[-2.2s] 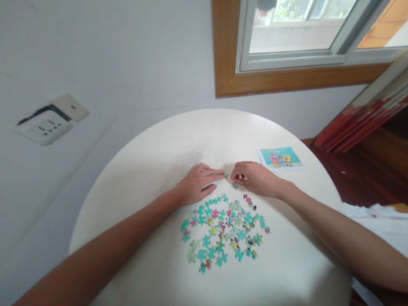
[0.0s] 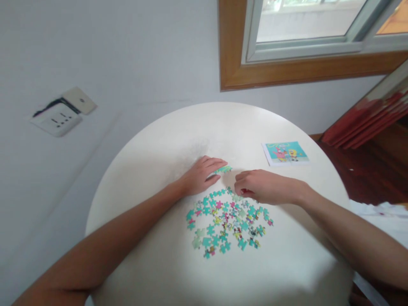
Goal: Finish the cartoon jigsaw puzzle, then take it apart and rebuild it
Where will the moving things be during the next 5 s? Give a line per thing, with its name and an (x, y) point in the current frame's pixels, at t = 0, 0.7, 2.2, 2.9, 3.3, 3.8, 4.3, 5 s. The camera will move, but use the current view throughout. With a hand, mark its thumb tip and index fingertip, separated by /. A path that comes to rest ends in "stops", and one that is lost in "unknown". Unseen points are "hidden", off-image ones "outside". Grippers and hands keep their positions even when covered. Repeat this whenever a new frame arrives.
left hand: (220, 176)/(229, 166) (216, 176)/(215, 174) (199, 203)/(201, 201) (197, 202)/(196, 197) (202, 199)/(198, 195) (203, 196)/(198, 193) stops

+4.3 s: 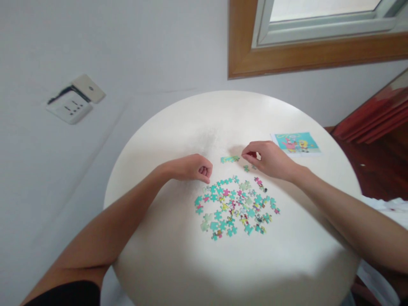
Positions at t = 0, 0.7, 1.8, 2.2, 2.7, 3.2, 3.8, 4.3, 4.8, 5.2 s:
green patterned puzzle piece: hidden hidden hidden hidden hidden hidden hidden hidden (231, 199) (244, 158)
left hand: (211, 184)/(205, 180) (211, 183)/(205, 180) (210, 181)/(204, 180) (211, 181)/(204, 179) (211, 181)/(204, 179) (211, 181)/(203, 179) (211, 182)/(204, 179) (211, 182)/(204, 180) (213, 179)/(206, 178) (229, 169)/(237, 160)
right hand: (247, 156)/(244, 161) (250, 156)/(247, 161) (250, 156)/(249, 159) (251, 155)/(250, 159) (256, 156)/(254, 159) (256, 158)/(255, 162) (247, 200)/(256, 208) (244, 205)/(245, 211) (246, 203)/(240, 209) (248, 158)/(244, 159)

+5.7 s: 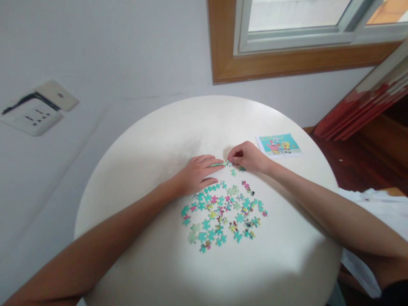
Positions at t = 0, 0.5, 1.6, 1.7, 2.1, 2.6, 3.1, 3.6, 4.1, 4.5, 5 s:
left hand: (218, 181)/(225, 168) (217, 180)/(226, 168) (217, 180)/(226, 168) (217, 180)/(226, 168) (217, 180)/(225, 168) (216, 180)/(226, 167) (212, 171)/(218, 160) (208, 165)/(210, 162) (210, 166)/(216, 160) (217, 179)/(226, 164) (216, 179)/(225, 166)
right hand: (230, 160)/(230, 164) (230, 162)/(228, 165) (228, 164)/(228, 163) (228, 164)/(228, 163) (229, 163)/(228, 162) (230, 162)/(229, 162) (231, 165)/(230, 163) (228, 163)/(227, 163) (241, 156)/(235, 156) (246, 169)/(241, 169) (245, 171)/(243, 170)

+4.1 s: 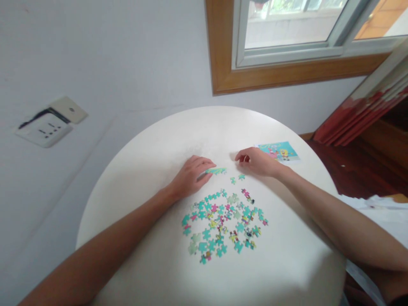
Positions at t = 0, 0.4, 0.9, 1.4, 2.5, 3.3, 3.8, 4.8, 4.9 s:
light green puzzle piece: (233, 180) (233, 180) (233, 180) (233, 180) (233, 180) (233, 180) (234, 171) stops
teal puzzle piece: (242, 177) (242, 177) (241, 178) (229, 171) stops
left hand: (211, 174)/(217, 168) (217, 187)/(226, 172) (216, 187)/(225, 174) (217, 192)/(226, 175) stops
right hand: (240, 164)/(235, 164) (245, 177)/(241, 176) (245, 179)/(243, 178) (231, 169)/(231, 171) (231, 168)/(229, 171) (238, 183)/(233, 181) (235, 168)/(234, 171) (235, 164)/(235, 167) (235, 165)/(234, 168)

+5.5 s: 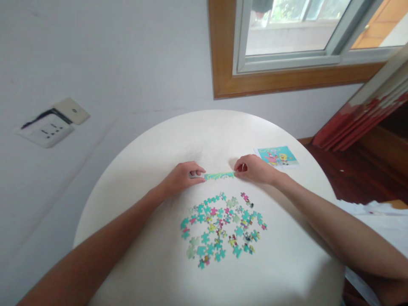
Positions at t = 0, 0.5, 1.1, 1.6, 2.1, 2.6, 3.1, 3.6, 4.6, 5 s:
left hand: (205, 180)/(205, 175) (205, 179)/(204, 176) (200, 168)/(201, 172) (205, 181)/(205, 175) (205, 178)/(205, 175) stops

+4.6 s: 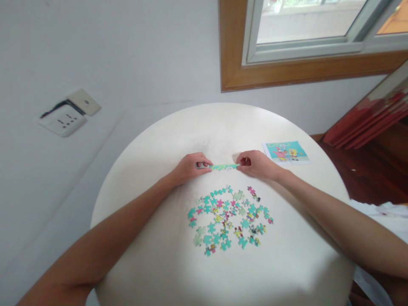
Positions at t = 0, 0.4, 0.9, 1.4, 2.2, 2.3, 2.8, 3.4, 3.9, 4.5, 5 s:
turquoise puzzle piece: hidden hidden hidden hidden hidden (230, 214) (242, 158) (240, 164) stops
right hand: (239, 169)/(238, 167) (239, 168)/(238, 167) (239, 168)/(238, 166) (244, 195)/(243, 199) (243, 217)/(238, 223) (244, 219)/(239, 225) (241, 157)/(242, 158) (244, 163)/(242, 165) stops

